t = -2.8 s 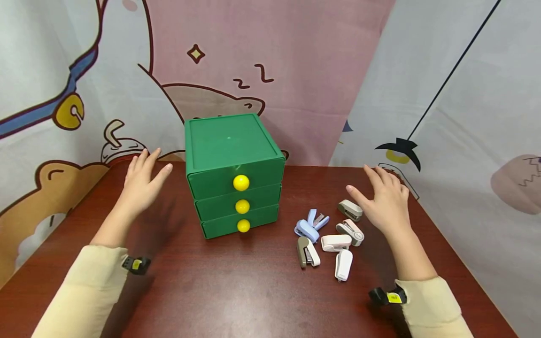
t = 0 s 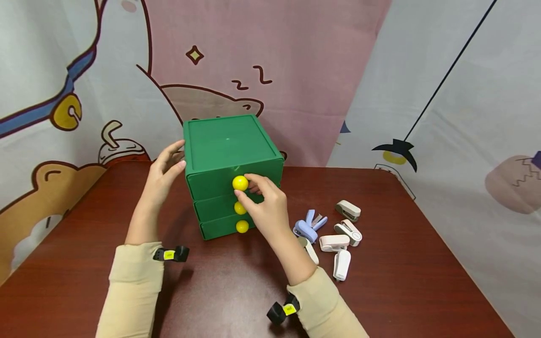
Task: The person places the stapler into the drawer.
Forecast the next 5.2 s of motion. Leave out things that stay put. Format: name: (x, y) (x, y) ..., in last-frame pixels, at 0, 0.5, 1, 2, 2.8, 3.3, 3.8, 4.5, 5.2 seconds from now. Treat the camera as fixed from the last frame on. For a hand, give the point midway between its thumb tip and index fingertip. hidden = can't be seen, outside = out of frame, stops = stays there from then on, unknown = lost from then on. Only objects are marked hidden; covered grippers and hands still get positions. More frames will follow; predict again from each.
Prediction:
green drawer with yellow knob: (237, 179) (238, 183) (241, 194) (245, 207) stops
right hand: (245, 184) (246, 190) (250, 205) (259, 224) (325, 194) (353, 178) (357, 184) (359, 202) (356, 208)

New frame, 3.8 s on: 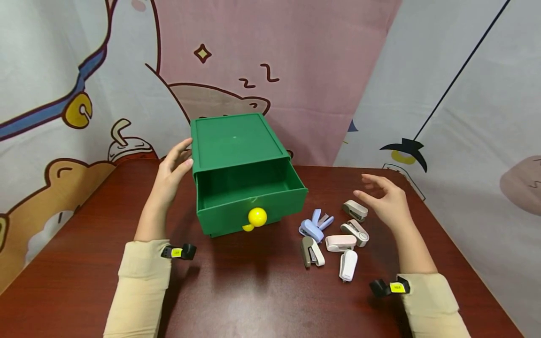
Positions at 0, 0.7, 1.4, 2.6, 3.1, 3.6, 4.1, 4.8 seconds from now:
white and gray mini stapler: (355, 209) (355, 210) (355, 209) (352, 185) (345, 175) (330, 172) (300, 166) (275, 171)
right hand: (365, 184) (366, 202) (363, 208) (362, 183) (356, 174) (340, 170) (309, 165) (283, 169)

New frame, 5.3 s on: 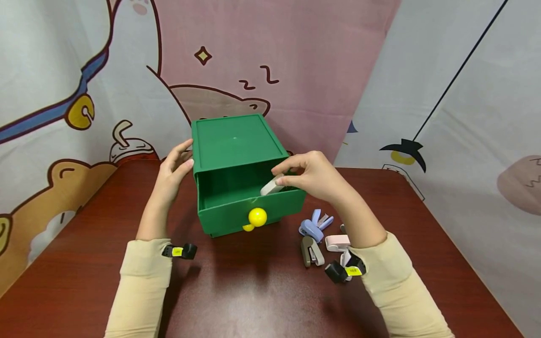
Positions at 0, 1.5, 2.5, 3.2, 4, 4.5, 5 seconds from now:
light blue mini stapler: (321, 221) (321, 221) (321, 221) (321, 221) (324, 208) (327, 191) (332, 178)
right hand: (281, 179) (325, 192) (326, 217) (325, 221) (330, 207) (334, 191) (340, 177)

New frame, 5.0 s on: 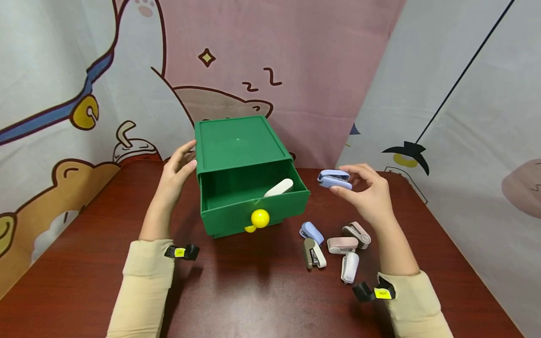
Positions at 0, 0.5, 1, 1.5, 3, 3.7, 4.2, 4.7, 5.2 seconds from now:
light blue mini stapler: (335, 179) (317, 170) (282, 164) (257, 176) (247, 196) stops
right hand: (343, 179) (324, 171) (289, 166) (263, 174) (265, 177) (316, 178) (320, 196) (318, 210) (316, 225)

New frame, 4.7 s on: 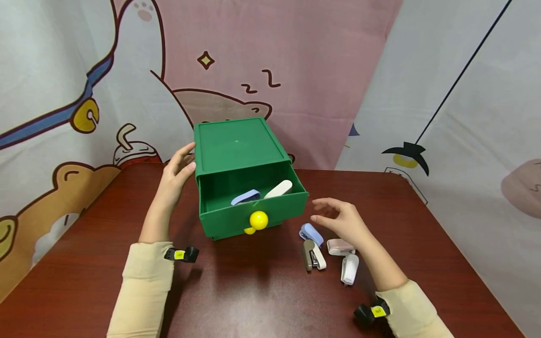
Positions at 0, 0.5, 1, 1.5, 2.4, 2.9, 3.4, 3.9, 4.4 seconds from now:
light blue mini stapler: (311, 234) (310, 234) (310, 234) (310, 234) (320, 220) (326, 210) (334, 198) (330, 186) (293, 175)
right hand: (318, 212) (316, 226) (314, 231) (314, 231) (325, 214) (330, 205) (340, 193) (336, 180) (297, 172)

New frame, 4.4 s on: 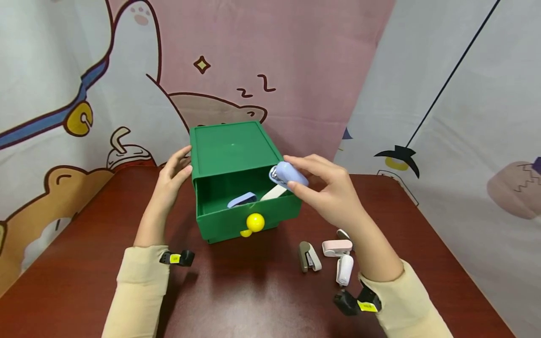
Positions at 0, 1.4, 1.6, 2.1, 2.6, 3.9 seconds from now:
light blue mini stapler: (289, 177) (222, 195) (222, 196) (216, 200) stops
right hand: (293, 174) (223, 192) (222, 193) (224, 188) (244, 189) (259, 224)

